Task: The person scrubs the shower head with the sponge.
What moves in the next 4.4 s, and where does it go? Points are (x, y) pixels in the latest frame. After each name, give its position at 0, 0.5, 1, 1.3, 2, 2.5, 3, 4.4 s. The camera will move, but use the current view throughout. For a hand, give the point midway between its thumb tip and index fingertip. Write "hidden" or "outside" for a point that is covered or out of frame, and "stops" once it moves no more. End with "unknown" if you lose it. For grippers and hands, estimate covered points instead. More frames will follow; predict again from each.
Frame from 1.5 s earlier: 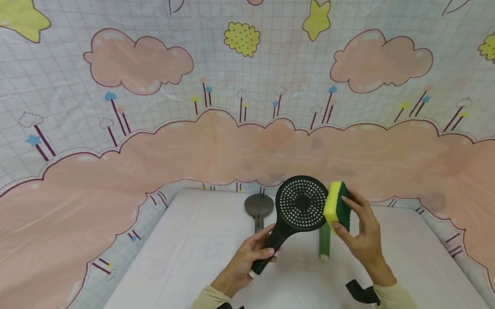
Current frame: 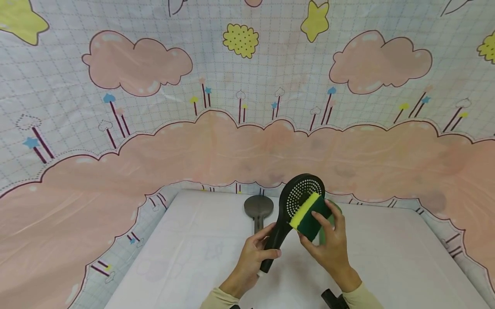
black shower head: (288, 216) (292, 220) (294, 222) (293, 224) (296, 227) (294, 230) (296, 226) (292, 197)
yellow and green sponge: (311, 216) (323, 208) (321, 209) (315, 213) (318, 208) (312, 213) (320, 207) (297, 223)
left hand: (274, 236) (275, 240) (280, 243) (280, 242) (282, 247) (283, 247) (281, 247) (276, 217)
right hand: (302, 222) (314, 214) (311, 215) (305, 220) (308, 215) (301, 221) (310, 213) (288, 231)

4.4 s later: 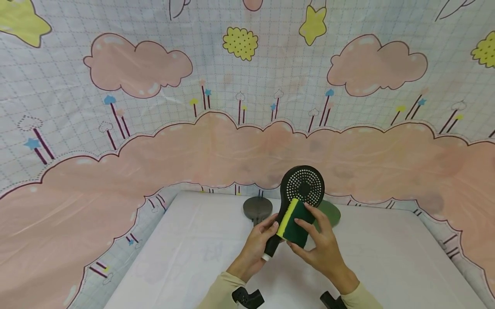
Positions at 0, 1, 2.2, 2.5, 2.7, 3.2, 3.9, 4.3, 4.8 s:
black shower head: (291, 197) (287, 199) (281, 197) (281, 197) (281, 197) (283, 199) (285, 202) (287, 200) (286, 207)
yellow and green sponge: (296, 223) (284, 237) (286, 235) (284, 238) (284, 237) (289, 233) (287, 237) (293, 228) (304, 222)
right hand: (287, 231) (276, 246) (277, 244) (275, 247) (275, 246) (278, 242) (277, 247) (284, 238) (295, 231)

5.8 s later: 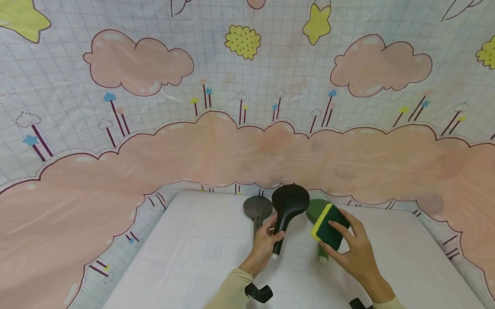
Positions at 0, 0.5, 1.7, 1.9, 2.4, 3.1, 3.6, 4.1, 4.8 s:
yellow and green sponge: (330, 227) (336, 236) (334, 238) (332, 238) (332, 235) (322, 229) (315, 232) stops
left hand: (276, 223) (280, 221) (284, 226) (284, 228) (279, 228) (252, 223) (250, 230) stops
right hand: (318, 233) (326, 242) (324, 245) (322, 245) (322, 242) (310, 236) (305, 238) stops

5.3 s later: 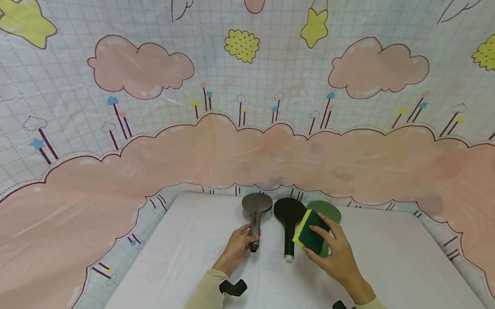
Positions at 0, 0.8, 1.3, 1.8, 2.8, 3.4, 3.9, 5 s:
silver-gray shower head: (257, 213) (268, 199) (281, 198) (287, 197) (290, 204) (290, 204) (291, 209) (292, 214)
yellow and green sponge: (312, 232) (307, 224) (299, 221) (295, 223) (310, 217) (304, 222) (320, 214) (318, 219)
left hand: (251, 230) (260, 224) (271, 227) (275, 230) (275, 232) (273, 231) (272, 237) (269, 241)
right hand: (301, 238) (296, 231) (290, 229) (286, 231) (299, 223) (295, 230) (311, 221) (309, 226)

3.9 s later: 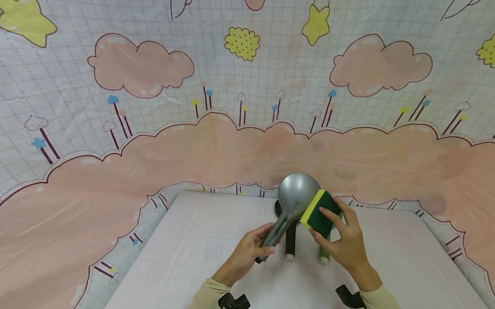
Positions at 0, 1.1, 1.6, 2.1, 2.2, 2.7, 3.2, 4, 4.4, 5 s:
silver-gray shower head: (292, 208) (292, 213) (291, 217) (291, 214) (290, 214) (293, 217) (293, 219) (295, 222) stops
yellow and green sponge: (321, 214) (318, 219) (322, 214) (312, 218) (312, 218) (324, 207) (318, 211) (321, 205) (317, 207) (313, 208)
right hand: (311, 220) (310, 226) (314, 220) (302, 225) (303, 225) (315, 214) (308, 216) (312, 211) (306, 212) (304, 214)

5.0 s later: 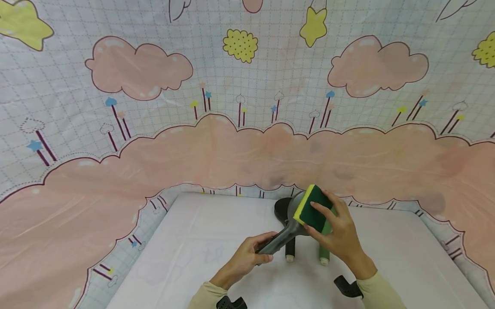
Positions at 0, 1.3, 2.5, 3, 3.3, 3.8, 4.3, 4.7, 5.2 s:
silver-gray shower head: (294, 225) (294, 227) (291, 209) (290, 203) (289, 203) (290, 207) (289, 211) stops
yellow and green sponge: (313, 209) (307, 204) (320, 205) (314, 209) (316, 208) (326, 205) (323, 209) (321, 209) (315, 212)
left hand: (272, 246) (274, 247) (273, 236) (272, 232) (271, 230) (272, 232) (275, 235) (272, 236) (269, 237)
right hand: (305, 215) (297, 211) (310, 211) (303, 215) (306, 215) (321, 207) (318, 210) (314, 214) (308, 220)

